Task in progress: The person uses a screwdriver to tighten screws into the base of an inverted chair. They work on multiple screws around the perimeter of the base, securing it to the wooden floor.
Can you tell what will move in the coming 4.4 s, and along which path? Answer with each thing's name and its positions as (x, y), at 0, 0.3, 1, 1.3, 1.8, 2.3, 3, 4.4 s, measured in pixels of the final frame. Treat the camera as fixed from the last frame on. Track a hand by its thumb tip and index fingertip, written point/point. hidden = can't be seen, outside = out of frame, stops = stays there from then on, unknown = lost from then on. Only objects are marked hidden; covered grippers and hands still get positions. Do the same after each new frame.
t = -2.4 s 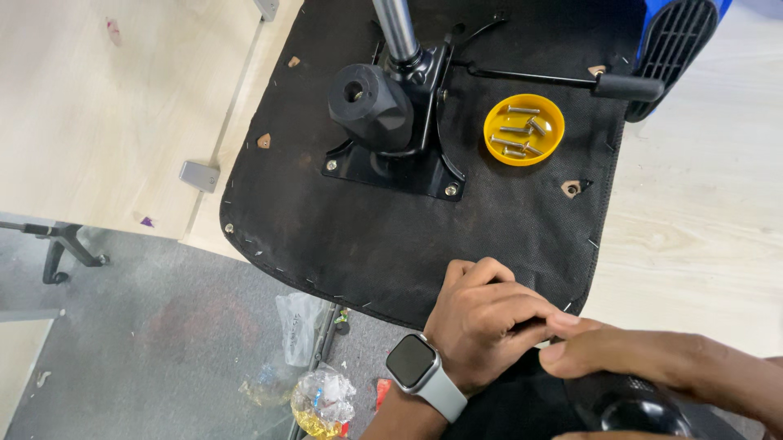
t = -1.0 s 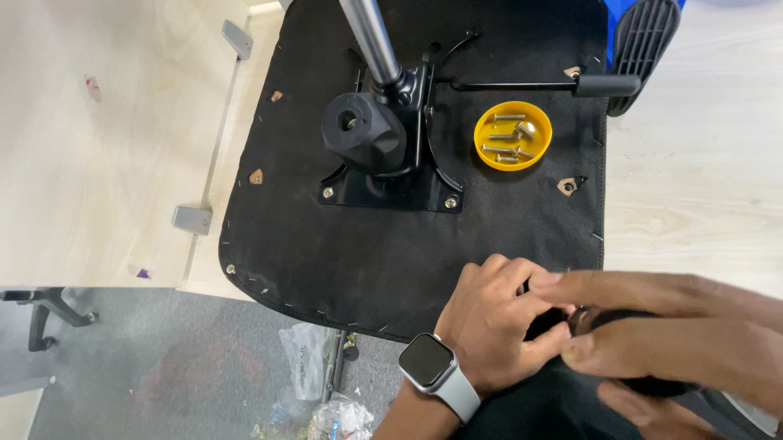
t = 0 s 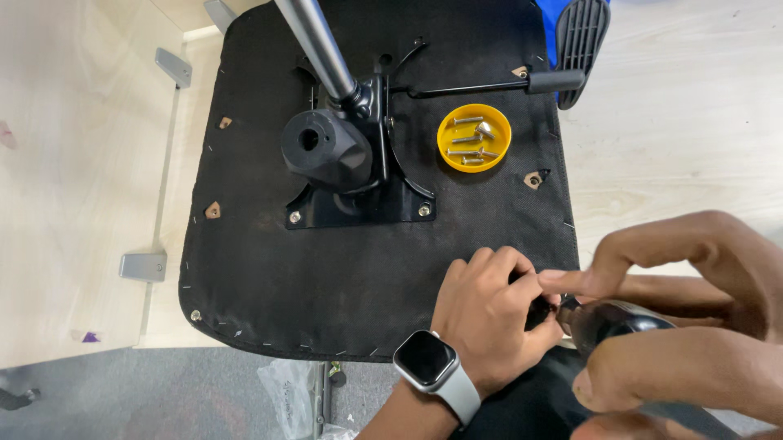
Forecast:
black-handled screwdriver: (612, 328) (599, 346) (593, 340) (594, 339) (628, 353) (659, 303) (644, 322) (633, 364)
silver screw: hidden hidden (533, 310) (541, 312) (553, 315) (551, 317) (554, 338) hidden
left hand: (556, 321)/(547, 306) (559, 327)/(540, 294) (557, 335)/(555, 280) (556, 338)/(570, 274) (556, 329)/(566, 276) (570, 327)/(564, 279) (571, 329)/(565, 277) (556, 330)/(565, 289)
right hand: (586, 390)/(574, 340) (548, 402)/(524, 350) (542, 398)/(538, 357) (575, 406)/(542, 339) (596, 422)/(558, 347) (630, 359)/(622, 308) (644, 340)/(639, 295) (625, 419)/(586, 330)

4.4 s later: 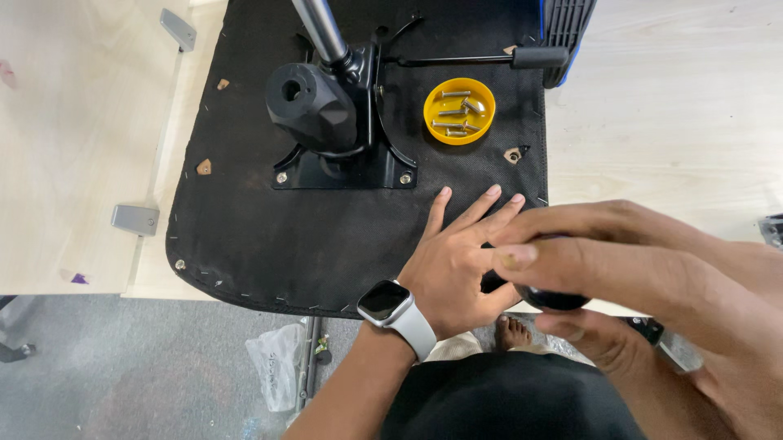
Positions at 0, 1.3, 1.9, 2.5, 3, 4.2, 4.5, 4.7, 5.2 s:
black-handled screwdriver: (551, 275) (565, 261) (571, 254) (559, 259) (573, 266) (558, 249) (560, 236) (579, 243) (579, 234)
silver screw: hidden hidden (514, 269) (514, 273) (514, 277) (517, 274) (511, 267) (511, 261) (509, 253)
left hand: (520, 292)/(533, 255) (525, 279)/(528, 224) (534, 290)/(529, 223) (531, 290)/(527, 235) (530, 293)/(529, 222) (532, 294)/(528, 211) (526, 304)/(515, 206) (524, 309)/(515, 207) (522, 313)/(515, 209)
right hand: (540, 326)/(512, 243) (522, 322)/(518, 263) (557, 305)/(563, 245) (555, 298)/(539, 228) (548, 323)/(562, 256) (558, 296)/(535, 234) (577, 257)/(551, 179) (586, 263)/(574, 196) (565, 279)/(574, 198)

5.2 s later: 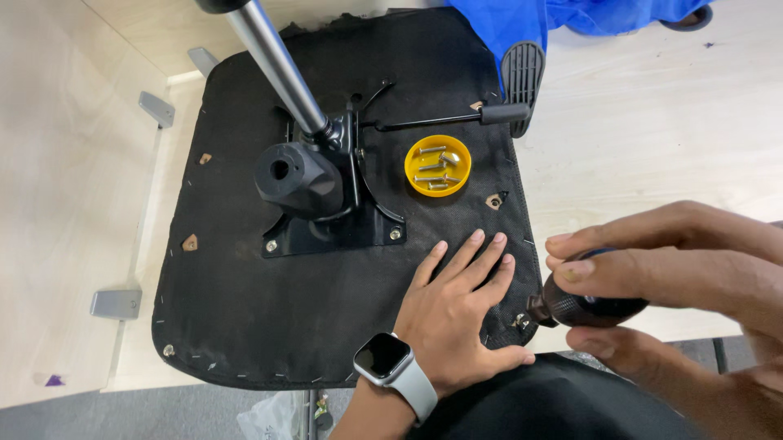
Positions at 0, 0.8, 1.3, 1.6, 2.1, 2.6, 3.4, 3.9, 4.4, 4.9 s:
black-handled screwdriver: (585, 297) (577, 289) (544, 286) (521, 288) (557, 271) (565, 280) (559, 279) (539, 271) (540, 270) (561, 279)
left hand: (531, 364)/(507, 260) (531, 364)/(506, 260) (524, 364)/(503, 263) (525, 365)/(511, 274) (526, 363)/(504, 258) (523, 361)/(504, 259) (526, 360)/(505, 259) (528, 355)/(521, 278) (528, 354)/(514, 281) (528, 354)/(517, 272)
right hand: (579, 341)/(576, 265) (561, 315)/(567, 256) (526, 320)/(541, 262) (523, 333)/(511, 270) (529, 307)/(535, 250) (588, 306)/(543, 247) (568, 313)/(551, 245) (559, 307)/(531, 233) (542, 310)/(527, 244) (518, 313)/(531, 241)

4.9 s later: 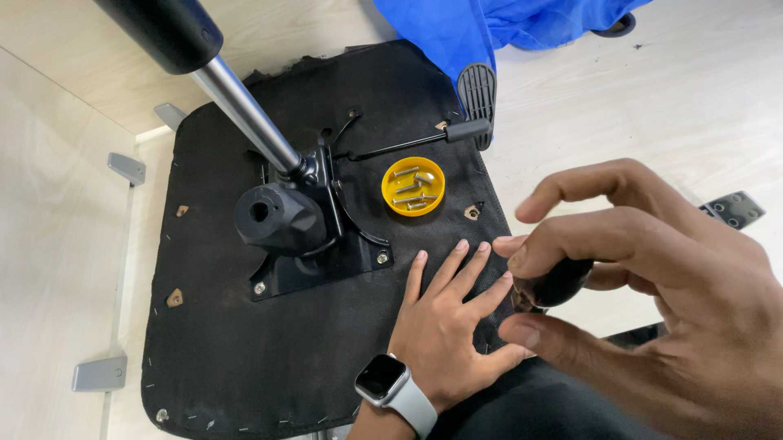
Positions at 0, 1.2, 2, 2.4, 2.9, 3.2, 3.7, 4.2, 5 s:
black-handled screwdriver: (549, 279) (537, 273) (530, 262) (544, 256) (533, 266) (545, 268) (542, 264) (547, 269) (545, 279)
right hand: (515, 318)/(516, 247) (540, 311)/(528, 238) (531, 311)/(524, 262) (558, 289)/(525, 229) (545, 305)/(527, 242) (568, 292)/(523, 230) (536, 303)/(519, 248) (555, 303)/(538, 231) (561, 302)/(523, 237)

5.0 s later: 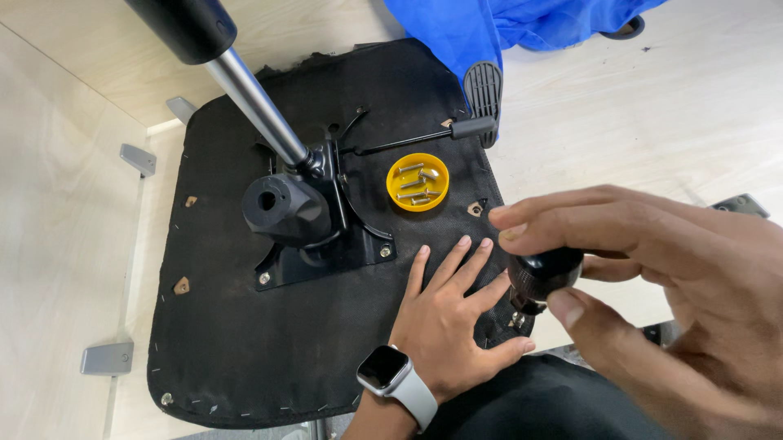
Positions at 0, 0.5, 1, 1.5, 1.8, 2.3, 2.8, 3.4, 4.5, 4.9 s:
black-handled screwdriver: (542, 269) (536, 269) (550, 263) (532, 261) (542, 268) (531, 269) (537, 264) (538, 255) (541, 269) (522, 258)
left hand: (531, 351)/(512, 270) (530, 349)/(515, 270) (532, 351)/(510, 274) (530, 350)/(505, 287) (532, 351)/(516, 272) (532, 348)/(509, 287) (531, 349)/(510, 277) (531, 349)/(507, 281) (529, 346)/(510, 278) (531, 349)/(507, 285)
right hand: (557, 292)/(522, 228) (539, 308)/(520, 251) (540, 303)/(529, 226) (542, 297)/(512, 227) (543, 299)/(516, 225) (533, 305)/(509, 234) (541, 299)/(519, 241) (568, 284)/(526, 216) (521, 316)/(524, 263) (505, 302)/(501, 255)

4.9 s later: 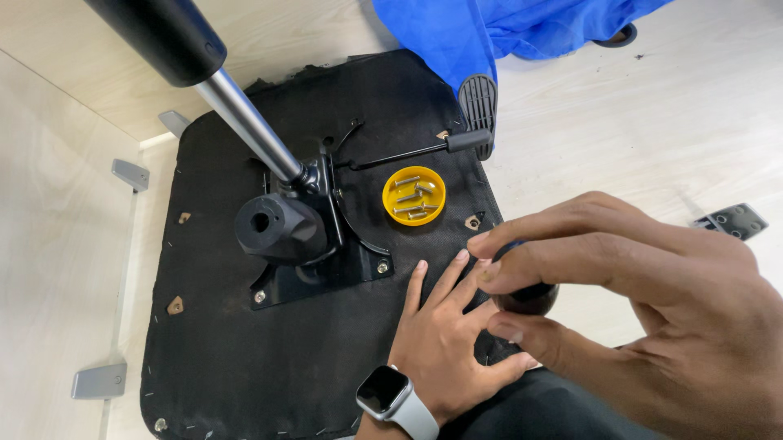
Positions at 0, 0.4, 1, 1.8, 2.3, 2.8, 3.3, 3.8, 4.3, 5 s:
black-handled screwdriver: (524, 287) (519, 284) (545, 286) (523, 309) (513, 317) (530, 293) (519, 308) (551, 316) (537, 309) (537, 305)
left hand: (533, 367)/(507, 300) (528, 352)/(494, 331) (531, 349)/(512, 315) (526, 353)/(514, 307) (520, 363)/(496, 304) (530, 357)/(507, 309) (516, 353)/(510, 309) (526, 359)/(504, 307) (521, 358)/(505, 306) (525, 357)/(504, 317)
right hand: (507, 333)/(502, 284) (523, 331)/(508, 281) (538, 317)/(518, 258) (513, 346)/(493, 284) (510, 364)/(478, 308) (525, 330)/(499, 282) (520, 354)/(492, 299) (544, 361)/(510, 294) (532, 349)/(505, 278) (530, 357)/(501, 282)

